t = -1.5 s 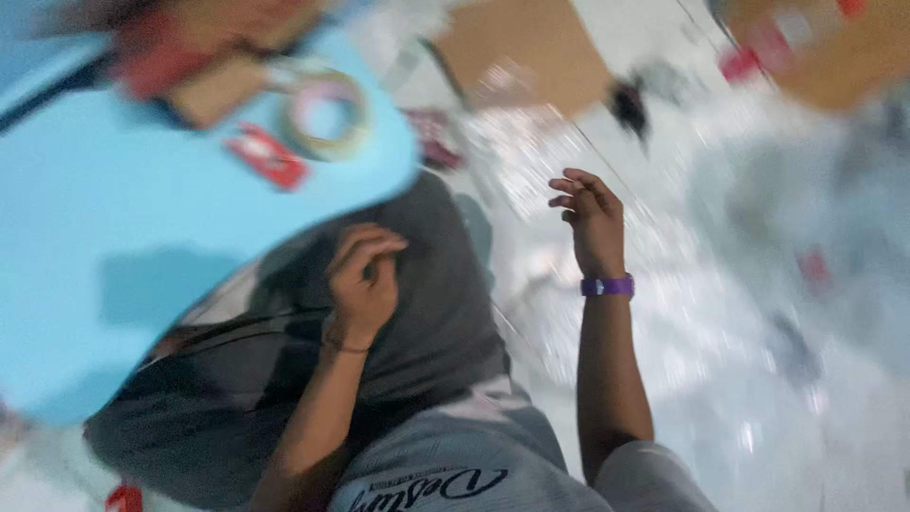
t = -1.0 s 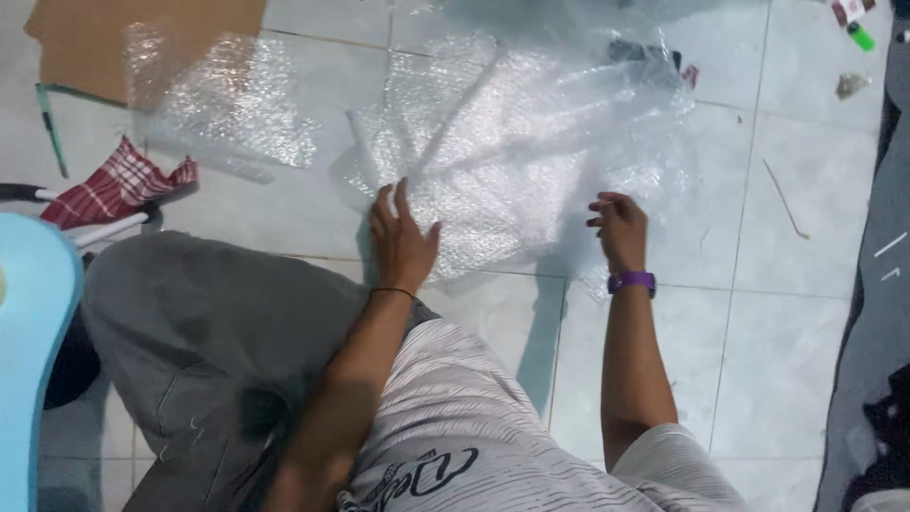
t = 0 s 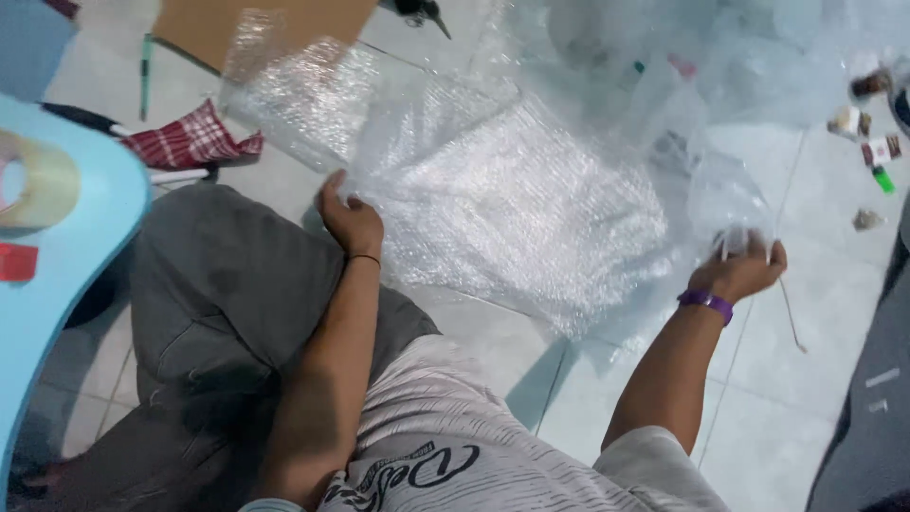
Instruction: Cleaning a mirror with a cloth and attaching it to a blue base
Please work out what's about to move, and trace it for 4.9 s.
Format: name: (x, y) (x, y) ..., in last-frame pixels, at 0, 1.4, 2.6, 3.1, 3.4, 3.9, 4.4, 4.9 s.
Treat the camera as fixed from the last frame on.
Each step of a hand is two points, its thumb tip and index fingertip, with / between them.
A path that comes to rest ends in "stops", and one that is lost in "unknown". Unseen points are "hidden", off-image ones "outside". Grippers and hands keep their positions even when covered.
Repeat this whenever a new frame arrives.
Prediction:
clear bubble wrap sheet: (505, 206) (529, 198) (555, 223) (581, 227) (565, 224) (466, 185) (625, 215) (457, 288)
crumpled bubble wrap sheet: (704, 178) (730, 218) (781, 229) stops
left hand: (348, 199)/(345, 174) (490, 245)/(533, 217) (475, 233)/(481, 229) (488, 187)/(493, 190) (472, 155)/(476, 160) (306, 111)/(312, 94) (356, 217)/(363, 196) (357, 230)/(410, 232)
right hand: (778, 245)/(755, 231) (783, 275)/(780, 279) (660, 258)/(673, 265) (712, 250)/(679, 241) (695, 253)/(679, 251) (690, 252)/(703, 253) (854, 221)/(892, 234) (338, 464)/(336, 482)

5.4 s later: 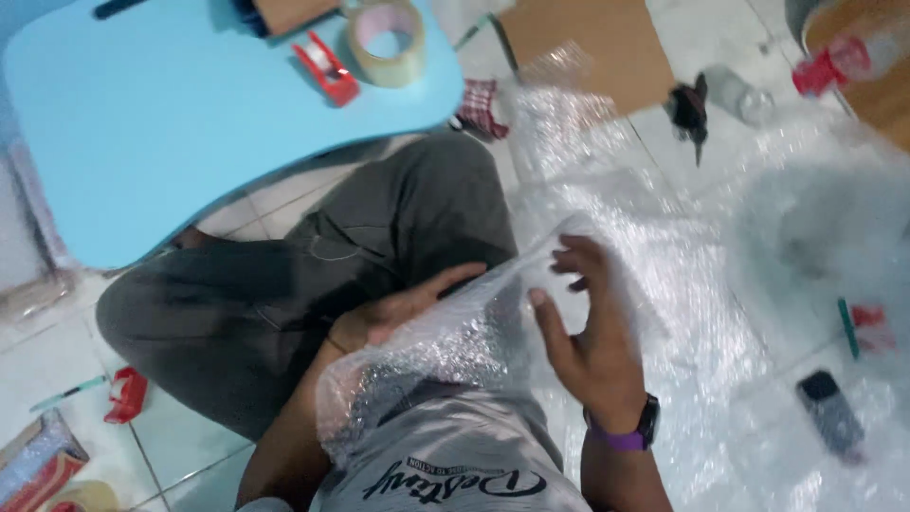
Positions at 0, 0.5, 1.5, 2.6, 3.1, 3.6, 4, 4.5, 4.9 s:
clear bubble wrap sheet: (462, 334) (436, 320) (500, 218) outside (6, 105) (125, 107) (147, 121) (113, 110) (170, 111)
left hand: (378, 335)/(487, 271) (414, 262)/(405, 236) (500, 114)/(500, 124) unknown
right hand: (537, 295)/(553, 264) (475, 270)/(454, 250) (596, 233)/(579, 237) outside outside (252, 47)/(253, 70) (259, 130)/(274, 98) (222, 105)/(213, 64) (175, 178)/(147, 130)

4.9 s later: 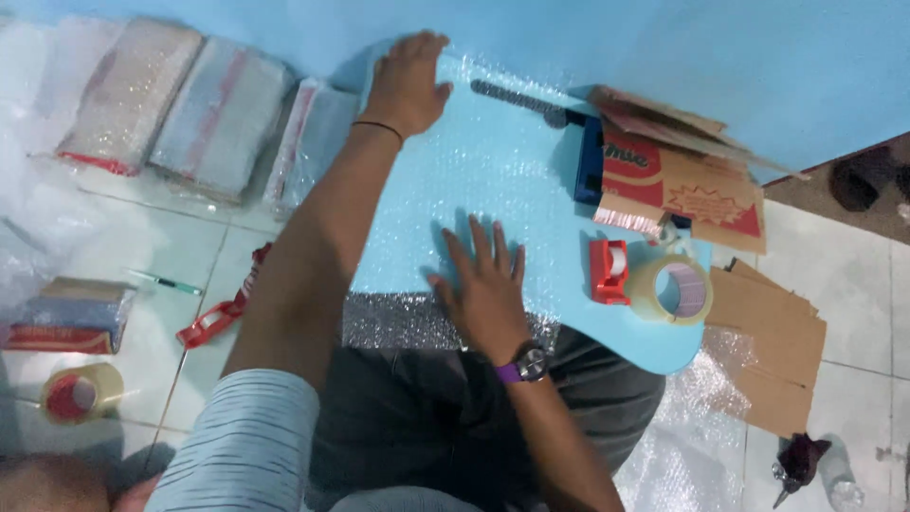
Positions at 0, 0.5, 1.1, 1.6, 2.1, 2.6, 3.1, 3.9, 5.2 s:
clear bubble wrap sheet: (455, 199) (469, 154) (471, 152) (458, 171) stops
printed cardboard pieces: (682, 171) (682, 171) (682, 171) (682, 171) (682, 171) (682, 171) (682, 171) (754, 117) (656, 180)
rectangular mirror with blue back: (589, 159) (589, 159) (589, 159) (589, 159) (589, 159) (589, 159) (589, 159) (589, 159) (613, 170)
left hand: (444, 86)/(442, 42) (489, 27)/(485, 15) (470, 136)/(472, 60) (451, 208)/(445, 160) (438, 240)/(431, 190) (429, 241)/(426, 197) (542, 228)/(546, 184) (661, 101)/(654, 87) (581, 178)/(571, 151)
right hand: (436, 278)/(447, 229) (430, 249)/(444, 206) (454, 227)/(463, 191) (456, 229)/(472, 195) (474, 242)/(484, 206) (474, 249)/(484, 211) (785, 247)/(793, 237) (847, 221)/(753, 222) (688, 198)/(722, 164)

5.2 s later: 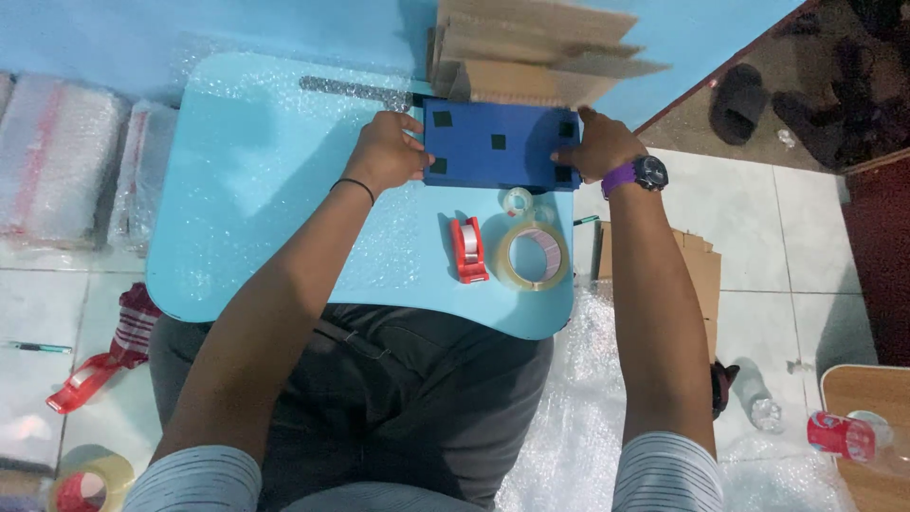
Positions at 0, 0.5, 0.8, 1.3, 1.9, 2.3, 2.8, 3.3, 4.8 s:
rectangular mirror with blue back: (499, 141) (499, 138) (499, 136) (448, 142) (356, 235) (319, 222) (335, 267) (350, 261) (312, 235)
left hand: (429, 157)/(418, 130) (435, 154)/(423, 133) (421, 134)/(424, 131) (347, 138)/(345, 133) (201, 253)/(202, 240) (138, 269)/(134, 252) (160, 296)/(246, 275) (189, 273)/(244, 256) (213, 245)/(201, 222)
right hand: (551, 158)/(579, 119) (565, 141)/(579, 146) (562, 130)/(581, 144) (529, 165)/(534, 167) (411, 268)/(424, 252) (392, 309)/(398, 310) (410, 326)/(399, 329) (436, 283)/(436, 261) (377, 244)/(373, 241)

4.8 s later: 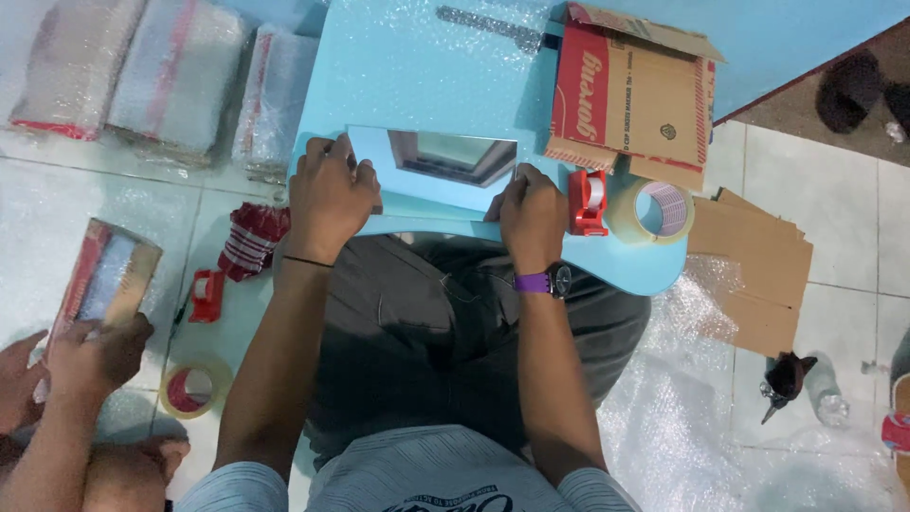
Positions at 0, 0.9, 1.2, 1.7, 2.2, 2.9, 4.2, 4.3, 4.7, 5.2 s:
red checkered cloth: hidden (688, 251) (688, 251) (678, 254) (735, 297) (630, 273) (472, 157) (454, 176) (410, 168) (389, 159)
left hand: (361, 163)/(345, 141) (674, 318)/(692, 282) (634, 309)/(634, 288) (633, 300)/(627, 286) (710, 346)/(711, 340) (529, 264)/(528, 287) (359, 179)/(350, 148) (356, 185)/(353, 149) (343, 187)/(353, 150) (347, 185)/(346, 153)
right hand: (515, 179)/(507, 178) (692, 286)/(681, 291) (678, 285)/(667, 290) (689, 299)/(674, 296) (708, 326)/(691, 319) (528, 349)/(536, 339) (511, 179)/(495, 144) (441, 190)/(455, 143) (391, 195)/(401, 149) (367, 187)/(373, 140)

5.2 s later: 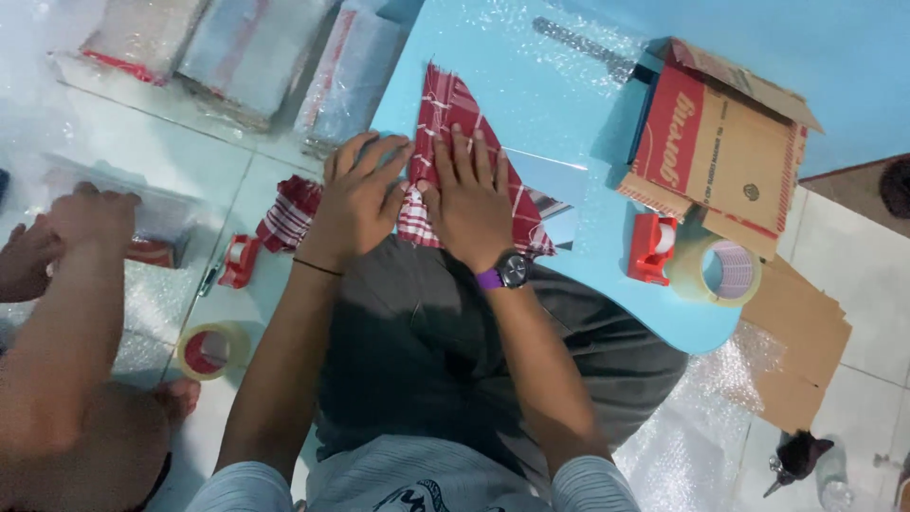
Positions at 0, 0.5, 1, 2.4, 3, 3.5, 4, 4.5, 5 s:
red checkered cloth: (466, 171) (520, 197) (513, 198) (545, 205) (509, 203) (451, 176) (580, 213) (574, 201) (491, 169)
left hand: (406, 183)/(412, 150) (407, 184)/(412, 148) (406, 184)/(413, 153) (402, 180)/(415, 151) (401, 178)/(413, 149) (399, 181)/(408, 159) (405, 180)/(412, 146) (444, 232)/(446, 122) (444, 237)/(432, 106)
right hand: (425, 188)/(440, 141) (467, 213)/(498, 159) (476, 221)/(490, 171) (513, 215)/(531, 173) (477, 217)/(492, 174) (413, 187)/(422, 142) (565, 233)/(581, 199) (540, 212)/(557, 180) (454, 178)/(471, 146)

